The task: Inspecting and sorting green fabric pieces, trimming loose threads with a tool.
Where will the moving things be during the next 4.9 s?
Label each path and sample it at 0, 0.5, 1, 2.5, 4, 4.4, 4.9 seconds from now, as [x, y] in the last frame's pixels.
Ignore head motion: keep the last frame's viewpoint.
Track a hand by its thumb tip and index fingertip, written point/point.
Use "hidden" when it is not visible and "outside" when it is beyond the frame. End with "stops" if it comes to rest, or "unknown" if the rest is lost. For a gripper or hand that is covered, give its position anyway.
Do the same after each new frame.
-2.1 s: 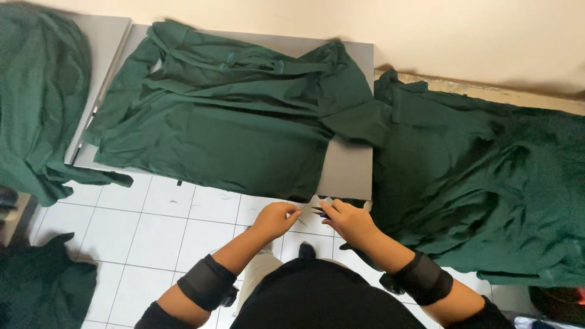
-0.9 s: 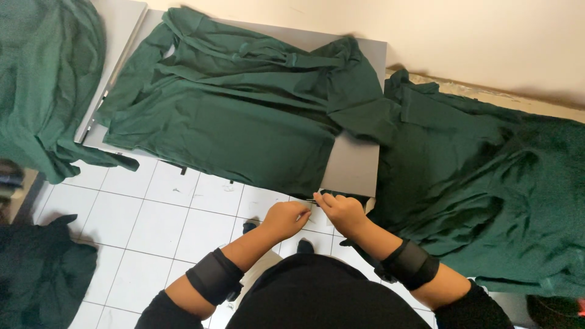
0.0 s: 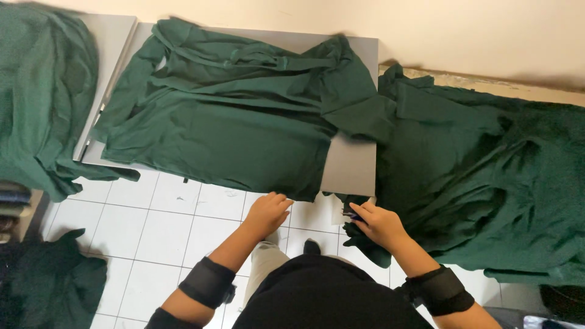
blue-handled thread snips: [353, 216] [349, 208] [311, 179] [321, 184] [360, 181] [358, 184] [346, 183]
left hand: [286, 214]/[291, 203] [298, 185]/[303, 173] [292, 177]/[295, 172] [247, 217]/[249, 194] [140, 159]/[151, 148] [195, 91]/[200, 83] [218, 79]/[220, 79]
right hand: [356, 222]/[351, 204] [347, 217]/[346, 198] [313, 188]/[312, 172] [319, 189]/[314, 179] [353, 184]/[360, 175] [354, 182]/[361, 173] [341, 184]/[348, 176]

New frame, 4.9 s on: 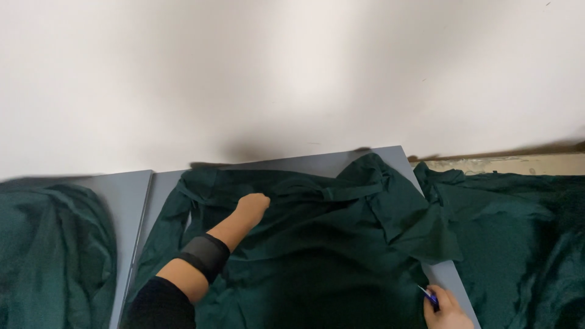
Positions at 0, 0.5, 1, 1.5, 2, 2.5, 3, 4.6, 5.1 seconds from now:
dark green long-sleeve shirt: [306, 256] [312, 258] [312, 263] [312, 263] [298, 260] [290, 257] [292, 253] [301, 257] [301, 257]
blue-handled thread snips: [431, 298] [434, 294] [435, 296] [435, 294] [402, 253] [286, 197] [280, 193] [387, 284] [386, 281]
left hand: [263, 208]/[265, 206] [272, 206]/[268, 203] [268, 202]/[269, 203] [256, 206]/[255, 207] [265, 195]/[264, 195] [264, 184]/[262, 186] [262, 183]/[260, 184] [140, 319]/[141, 306] [275, 215]/[267, 211]
right hand: [426, 299]/[430, 287] [429, 297]/[435, 286] [432, 297]/[436, 286] [433, 297]/[437, 284] [404, 264]/[396, 254] [285, 206]/[290, 198] [278, 200]/[286, 197] [386, 288]/[391, 276] [386, 288]/[392, 276]

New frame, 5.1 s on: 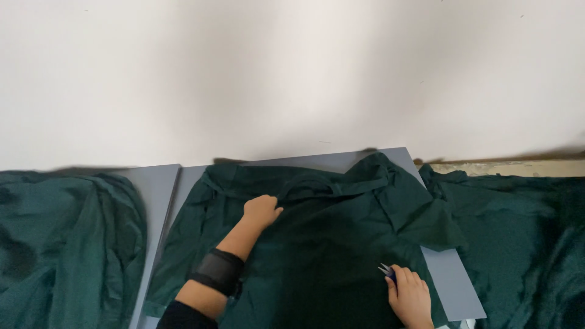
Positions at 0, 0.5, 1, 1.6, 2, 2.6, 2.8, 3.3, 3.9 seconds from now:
dark green long-sleeve shirt: [306, 249] [306, 249] [306, 249] [308, 246] [328, 242] [337, 241] [346, 248] [357, 246] [352, 245]
blue-handled thread snips: [388, 272] [391, 274] [392, 268] [395, 267] [435, 265] [389, 281] [408, 279] [418, 282] [415, 281]
left hand: [281, 210]/[273, 207] [279, 200]/[279, 202] [211, 241]/[213, 241] outside outside [177, 318]/[177, 315] outside [224, 241]/[224, 233] [240, 218]/[236, 219]
right hand: [388, 279]/[394, 268] [388, 279]/[393, 268] [389, 273]/[394, 263] [390, 271]/[400, 260] [431, 273]/[441, 258] [391, 286]/[392, 273] [411, 285]/[409, 272] [420, 283]/[420, 272] [416, 282]/[417, 272]

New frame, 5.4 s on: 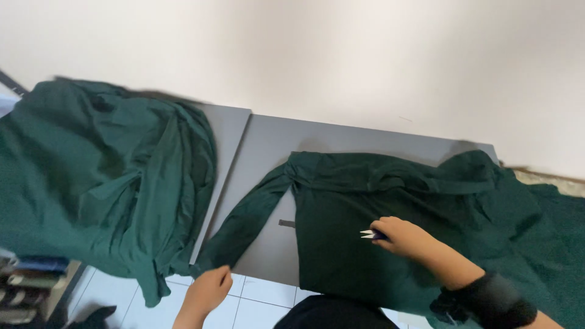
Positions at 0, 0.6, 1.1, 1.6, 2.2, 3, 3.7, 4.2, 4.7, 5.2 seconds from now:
dark green long-sleeve shirt: [407, 233] [421, 223] [412, 234] [409, 241] [416, 237] [422, 238] [421, 235] [421, 235] [389, 240] [407, 215]
blue-handled thread snips: [376, 235] [478, 172] [416, 208] [487, 210] [539, 232] outside [480, 144] [481, 130] stops
right hand: [376, 241]/[374, 232] [486, 176]/[477, 160] [403, 211]/[409, 206] [471, 221]/[472, 194] [519, 236]/[530, 221] outside [482, 149]/[480, 140] [441, 201]/[426, 187] [421, 232]/[416, 231] [477, 181]/[472, 166]

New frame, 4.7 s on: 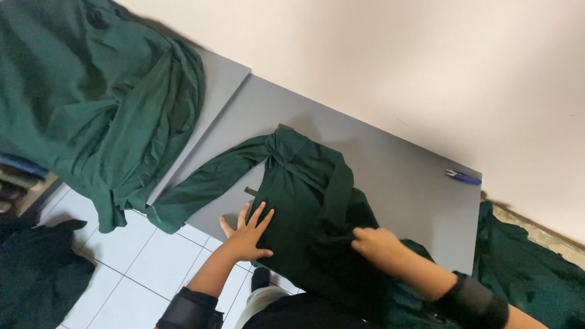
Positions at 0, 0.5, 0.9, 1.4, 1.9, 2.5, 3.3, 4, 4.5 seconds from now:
dark green long-sleeve shirt: [334, 249] [362, 230] [366, 233] [366, 233] [364, 234] [352, 246] [362, 236] [363, 235] [358, 237]
left hand: [272, 260]/[273, 214] [273, 258]/[276, 215] [275, 259]/[276, 213] [278, 268]/[279, 221] [285, 267]/[287, 222] [273, 256]/[264, 211] [159, 290]/[159, 295] [169, 282]/[164, 260] [184, 229]/[177, 211]
right hand: [367, 251]/[363, 248] [441, 221]/[442, 204] [365, 236]/[361, 219] [288, 171]/[287, 145] [291, 131]/[291, 131] [272, 160]/[275, 162] [280, 164]/[276, 160] [285, 141]/[284, 143] [281, 160]/[280, 163]

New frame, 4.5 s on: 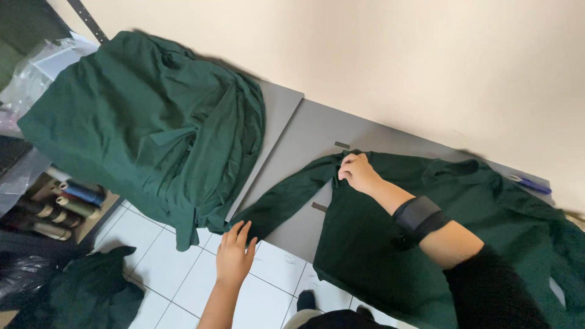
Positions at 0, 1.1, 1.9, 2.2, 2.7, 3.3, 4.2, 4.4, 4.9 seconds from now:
dark green long-sleeve shirt: [425, 251] [437, 252] [447, 250] [445, 250] [446, 248] [446, 248] [405, 231] [405, 220] [401, 211]
left hand: [254, 240]/[248, 223] [235, 211]/[237, 200] [244, 223]/[231, 193] [245, 224]/[231, 195] [247, 224]/[231, 196] [243, 219]/[231, 188] [319, 166]/[316, 166] [318, 112]/[316, 111] [349, 207]/[363, 195]
right hand: [341, 174]/[340, 177] [388, 146]/[381, 137] [326, 196]/[331, 192] [313, 188]/[317, 185] [309, 212]/[311, 210] [390, 255]/[393, 252] [489, 218]/[487, 212] [507, 178]/[507, 175] [454, 227]/[451, 210]

